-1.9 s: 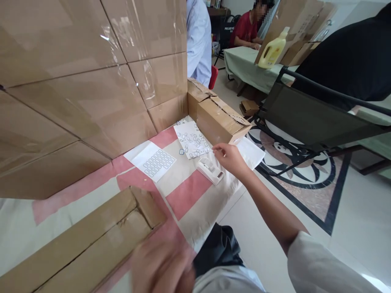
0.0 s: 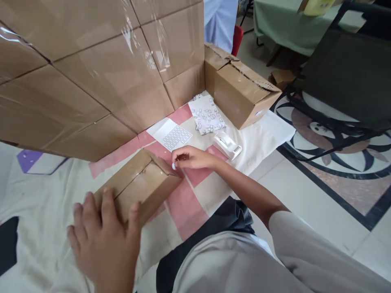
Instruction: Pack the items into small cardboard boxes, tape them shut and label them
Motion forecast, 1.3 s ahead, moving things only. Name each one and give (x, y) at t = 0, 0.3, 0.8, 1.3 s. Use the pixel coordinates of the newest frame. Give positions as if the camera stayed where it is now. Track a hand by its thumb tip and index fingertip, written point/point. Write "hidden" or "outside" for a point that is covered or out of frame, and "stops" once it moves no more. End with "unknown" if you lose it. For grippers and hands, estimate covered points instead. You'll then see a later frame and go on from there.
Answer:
small white label sticker: (174, 165) (174, 174) (166, 173) (165, 173)
left hand: (138, 210)/(109, 192) (128, 214)/(111, 192) (132, 212)/(113, 190) (132, 211)/(113, 190)
right hand: (175, 166)/(176, 168) (172, 176)/(175, 176) (164, 175)/(169, 173) (177, 183)/(165, 176)

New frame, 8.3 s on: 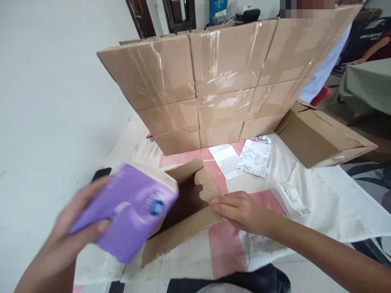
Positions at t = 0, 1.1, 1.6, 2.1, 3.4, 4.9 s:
small cardboard box: (182, 208) (177, 203) (180, 196) (184, 190) stops
purple tissue pack: (128, 210) (196, 197) hidden hidden hidden hidden
strip of clear tape: hidden hidden hidden hidden (315, 224) (229, 237)
left hand: (115, 203)/(114, 170) (155, 202)/(159, 183) unknown
right hand: (224, 207)/(211, 209) (216, 204)/(212, 191) (204, 183)/(215, 183) (318, 205)/(314, 205) (314, 223)/(338, 251) (227, 240)/(242, 246)

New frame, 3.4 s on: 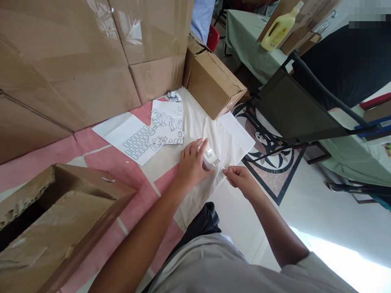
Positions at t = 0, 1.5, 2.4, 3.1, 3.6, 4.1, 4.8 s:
small cardboard box: (58, 228) (58, 228) (29, 247) (18, 249) outside stops
strip of clear tape: (221, 168) (130, 285) outside outside hidden hidden hidden
left hand: (210, 167)/(207, 140) outside outside outside (177, 189)/(181, 176) (172, 159)/(163, 141) (171, 158)/(162, 141)
right hand: (221, 169)/(234, 179) outside/(161, 259) (49, 243)/outside (36, 249)/(13, 234) (160, 135)/(150, 134) (165, 138)/(166, 138) (169, 132)/(168, 134)

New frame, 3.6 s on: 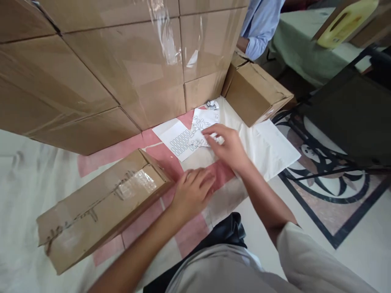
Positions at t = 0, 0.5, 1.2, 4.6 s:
small cardboard box: (104, 208) (104, 208) (104, 208) (265, 114)
left hand: (209, 188)/(214, 177) (206, 161)/(200, 145) (205, 160)/(199, 144) (198, 156)/(202, 153)
right hand: (203, 138)/(195, 137) (202, 142)/(203, 142) (207, 136)/(206, 138) (294, 163)/(305, 140)

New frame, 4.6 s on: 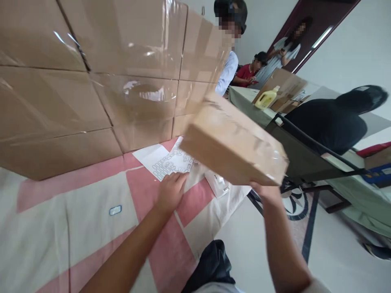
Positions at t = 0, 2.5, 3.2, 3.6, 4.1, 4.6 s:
small cardboard box: hidden outside outside outside (105, 278) (115, 283)
right hand: (257, 177)/(260, 161) outside outside outside/(151, 251) (187, 250)/(191, 205) (226, 185)/(224, 188)

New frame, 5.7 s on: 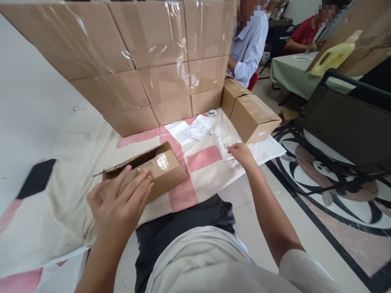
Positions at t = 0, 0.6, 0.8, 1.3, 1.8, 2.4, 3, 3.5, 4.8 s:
small cardboard box: (147, 173) (136, 180) (136, 180) (136, 180) (143, 175) (142, 175) (137, 179) stops
strip of clear tape: hidden (232, 153) (234, 160) (216, 163) (143, 165) (148, 166) hidden hidden hidden
left hand: (152, 188)/(157, 180) (234, 155)/(226, 132) (232, 156)/(227, 132) (213, 162)/(216, 161) (135, 178)/(135, 179) (141, 169)/(129, 154) (198, 183)/(201, 179) (211, 150)/(205, 140) (192, 138)/(190, 142)
right hand: (228, 149)/(230, 153) (231, 152)/(235, 157) (232, 159)/(238, 165) (213, 169)/(217, 176) (159, 171)/(152, 153) (157, 170)/(154, 156) (205, 133)/(201, 132) (203, 132)/(200, 130) (197, 127)/(197, 126)

